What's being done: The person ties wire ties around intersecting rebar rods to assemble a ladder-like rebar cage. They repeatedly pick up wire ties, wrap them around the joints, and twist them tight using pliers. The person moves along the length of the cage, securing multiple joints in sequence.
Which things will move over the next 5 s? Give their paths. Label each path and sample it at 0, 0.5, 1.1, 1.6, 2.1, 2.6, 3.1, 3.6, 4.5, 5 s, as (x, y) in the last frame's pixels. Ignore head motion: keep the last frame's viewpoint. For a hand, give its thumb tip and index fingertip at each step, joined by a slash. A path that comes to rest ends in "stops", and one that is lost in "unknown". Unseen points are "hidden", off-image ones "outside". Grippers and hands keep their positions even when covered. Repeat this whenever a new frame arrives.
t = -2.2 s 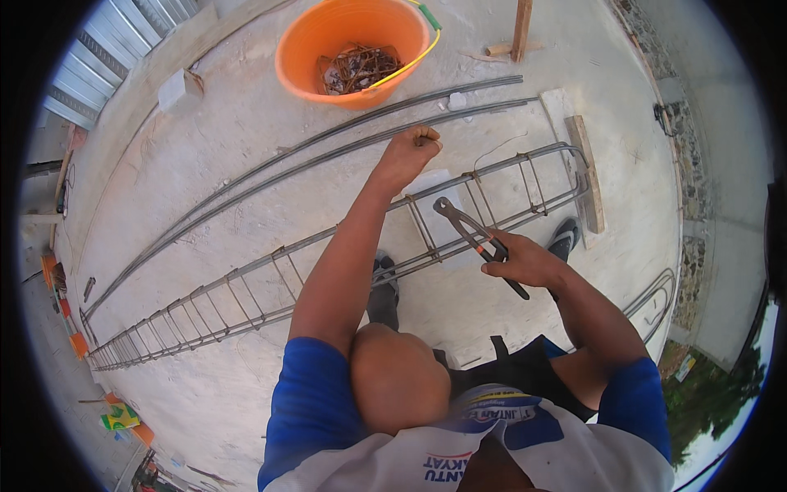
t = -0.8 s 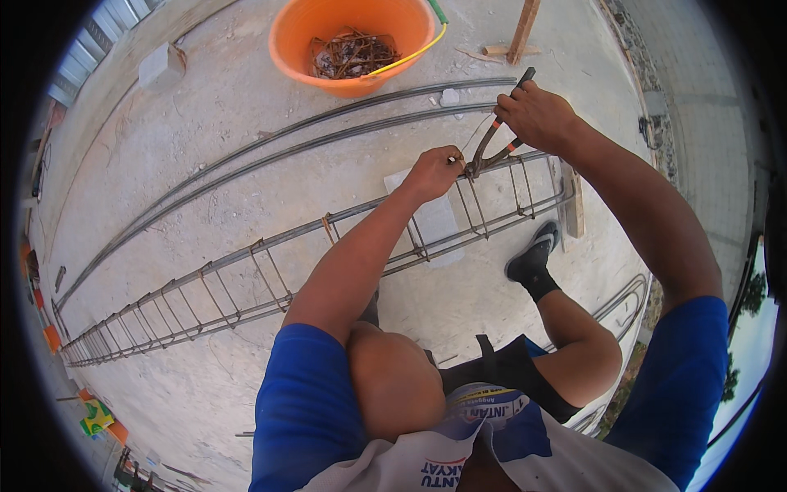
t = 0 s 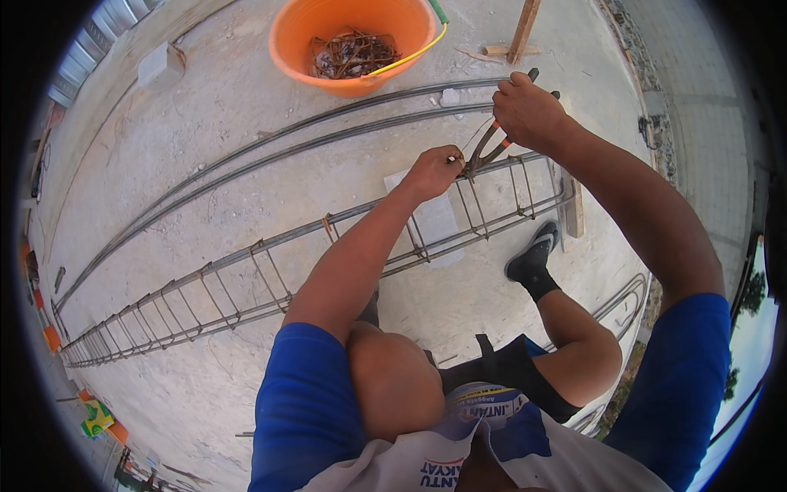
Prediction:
steel pincer pliers with orange-banded handles: (498, 138) (500, 135) (504, 135) (515, 140) (524, 149) (509, 133) (508, 129) (517, 132) (516, 144) (481, 215)
short piece of tie wire: (465, 160) hidden hidden hidden hidden hidden hidden hidden (490, 147) (419, 120)
left hand: (463, 165)/(462, 165) (510, 158)/(496, 135) (518, 159)/(505, 136) (529, 170)/(513, 166) (531, 176)/(520, 151) (523, 161)/(516, 147) (529, 150)/(517, 149) (524, 139)/(517, 126) (506, 143)/(500, 151) (418, 127)/(422, 129)
right hand: (510, 122)/(513, 115) (522, 130)/(515, 123) (541, 122)/(538, 118) (537, 129)/(534, 122) (556, 149)/(552, 138) (525, 121)/(530, 116) (519, 114)/(519, 106) (530, 123)/(533, 117) (554, 149)/(558, 141) (518, 235)/(507, 213)

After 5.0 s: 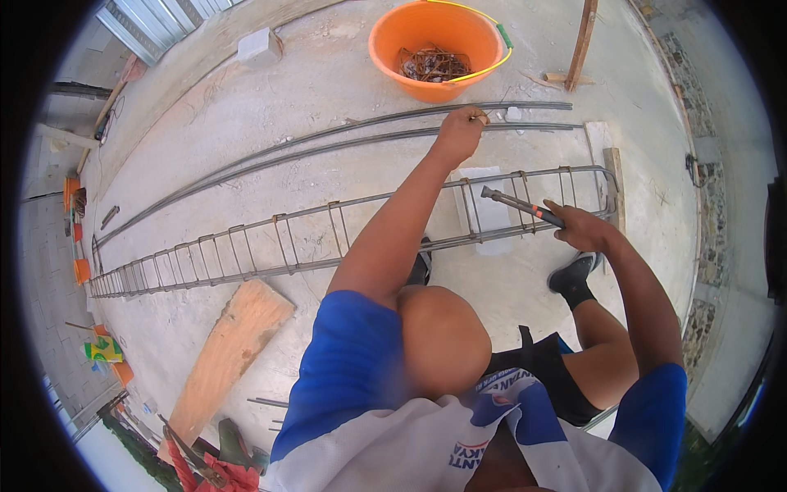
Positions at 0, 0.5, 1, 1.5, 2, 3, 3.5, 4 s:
steel pincer pliers with orange-banded handles: (529, 209) (560, 209) stops
short piece of tie wire: (484, 119) (475, 195) (549, 296) (495, 236) (488, 239) (395, 194) (399, 191) (402, 192)
left hand: (483, 124)/(486, 128) (451, 200)/(444, 192) (532, 303)/(509, 283) (467, 202)/(452, 197) (472, 223)/(461, 226) (376, 179)/(371, 180) (398, 176)/(400, 181) (395, 190)/(395, 188)
right hand: (559, 228)/(551, 210) (536, 209)/(548, 163) (584, 312)/(574, 288) (511, 258)/(506, 252) (498, 266)/(494, 261) (415, 211)/(414, 210) (408, 211)/(410, 209) (411, 192)/(413, 195)

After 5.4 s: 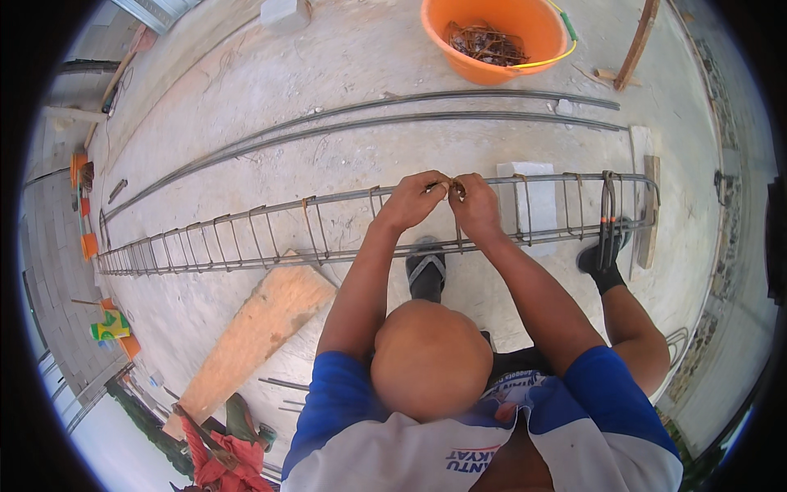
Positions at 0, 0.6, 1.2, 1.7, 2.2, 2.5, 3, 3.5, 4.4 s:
steel pincer pliers with orange-banded handles: (609, 218) (609, 218) (609, 218) (609, 218) (609, 218) (609, 218) (609, 218) (609, 218) (591, 184)
left hand: (444, 190)/(448, 182) (446, 189)/(441, 182) (442, 192)/(440, 183) (444, 180)/(439, 161) (441, 178)/(437, 158) (448, 185)/(448, 159) (444, 179)/(446, 174) stops
right hand: (454, 189)/(455, 184) (453, 191)/(456, 185) (450, 186)/(456, 185) (450, 190)/(454, 185) (458, 188)/(457, 182) (455, 182)/(455, 175) (462, 188)/(460, 181) (444, 220)/(449, 196) (595, 214)/(590, 199)

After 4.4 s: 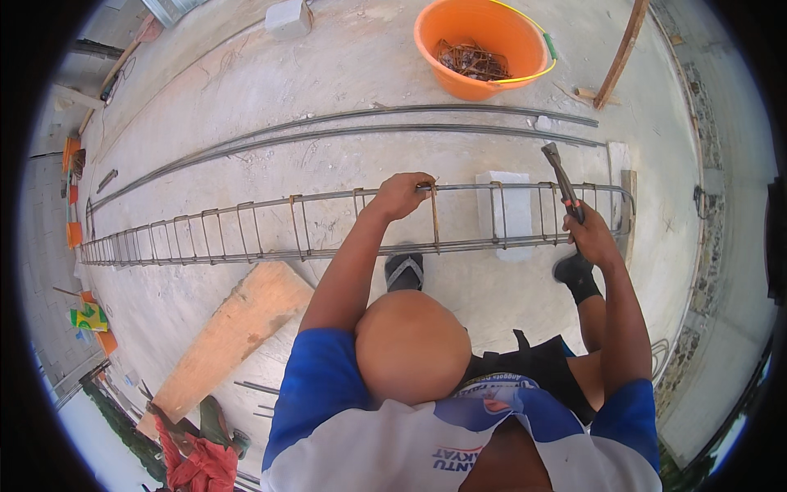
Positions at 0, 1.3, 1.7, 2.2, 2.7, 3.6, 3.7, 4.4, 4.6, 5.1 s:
steel pincer pliers with orange-banded handles: (567, 192) (477, 166) (473, 170) (482, 161) (485, 150) (482, 159) (483, 161) (507, 170) (503, 170) (495, 160)
left hand: (428, 193)/(432, 180) (439, 196)/(439, 186) (438, 194)/(438, 187) (487, 180)/(478, 145) (493, 172)/(488, 147) (505, 168)/(494, 152) (510, 172)/(497, 155) (518, 180)/(509, 169) (515, 178)/(499, 148) (507, 178)/(498, 143)
right hand: (570, 219)/(566, 206) (491, 165)/(487, 143) (500, 176)/(501, 167) (503, 175)/(503, 158) (512, 154)/(503, 151) (496, 149)/(501, 144) (499, 155)/(504, 151) (531, 183)/(529, 176) (525, 189)/(533, 176) (519, 162)/(519, 155)

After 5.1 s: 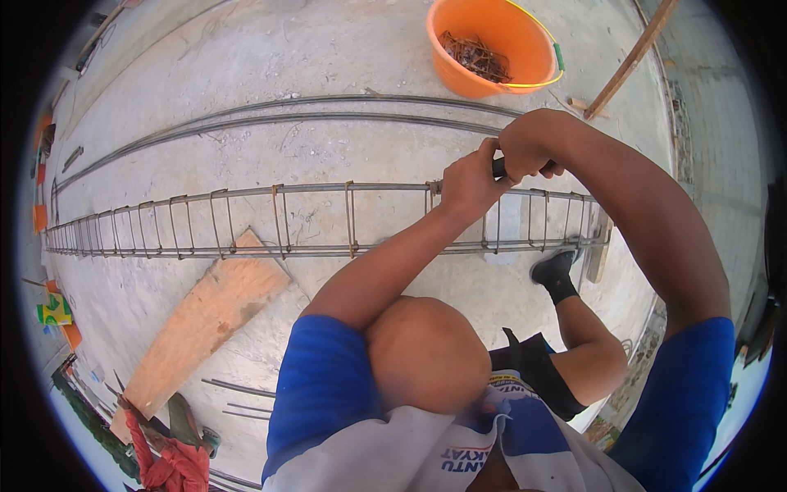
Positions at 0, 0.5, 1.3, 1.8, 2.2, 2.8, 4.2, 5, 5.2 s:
steel pincer pliers with orange-banded handles: (499, 167) (497, 169) (490, 180) (514, 113) (539, 138) (537, 202) (515, 226) (521, 229) (521, 234)
long piece of tie wire: hidden hidden hidden hidden (292, 293) (315, 302) (279, 369) (322, 319) (327, 319)
left hand: (507, 185)/(499, 148) (509, 187)/(502, 153) (464, 167)/(451, 131) (391, 214)/(383, 178) (399, 208)/(392, 171) (337, 317)/(327, 305) (260, 326)/(266, 321) (315, 305)/(321, 300) (326, 301)/(331, 296)
right hand: (525, 173)/(523, 164) (514, 181)/(520, 170) (526, 198)/(535, 190) (527, 137)/(513, 124) (532, 164)/(535, 172) (522, 248)/(538, 223) (510, 300)/(516, 274) (522, 308)/(526, 282) (522, 302)/(527, 274)

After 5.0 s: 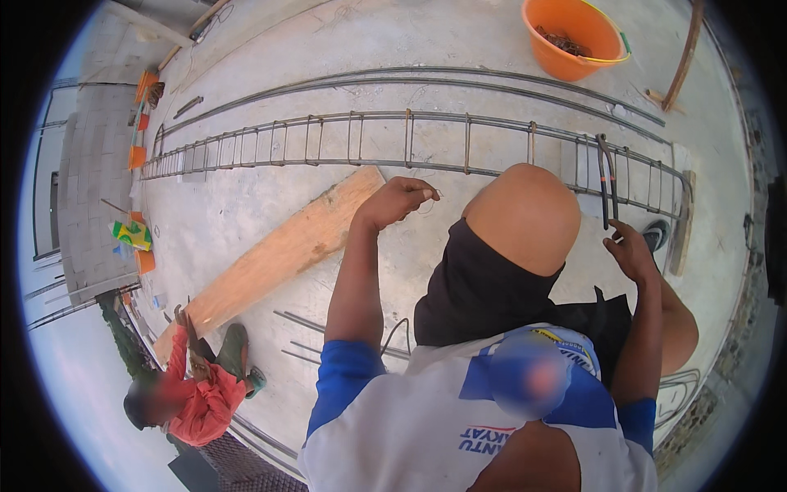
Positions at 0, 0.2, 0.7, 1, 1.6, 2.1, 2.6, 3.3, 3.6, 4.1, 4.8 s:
long piece of tie wire: (433, 200) (444, 174) (541, 98) (546, 50) (612, 90) (693, 229) (690, 223) (688, 226) (662, 190) (625, 133) hidden
left hand: (428, 195)/(432, 199) (443, 172)/(445, 179) (479, 54)/(484, 63) outside outside (654, 201)/(646, 196) (662, 197)/(649, 199) (649, 204)/(648, 199) (647, 177)/(641, 175) (620, 123)/(607, 121) unknown
right hand: (608, 243)/(612, 223) (608, 227)/(612, 206) (561, 168)/(559, 179) (651, 181)/(636, 186) (674, 228)/(669, 223) (679, 224)/(673, 226) (676, 217)/(668, 214) (673, 223)/(671, 219) (639, 203)/(636, 196) (609, 211)/(625, 206) unknown

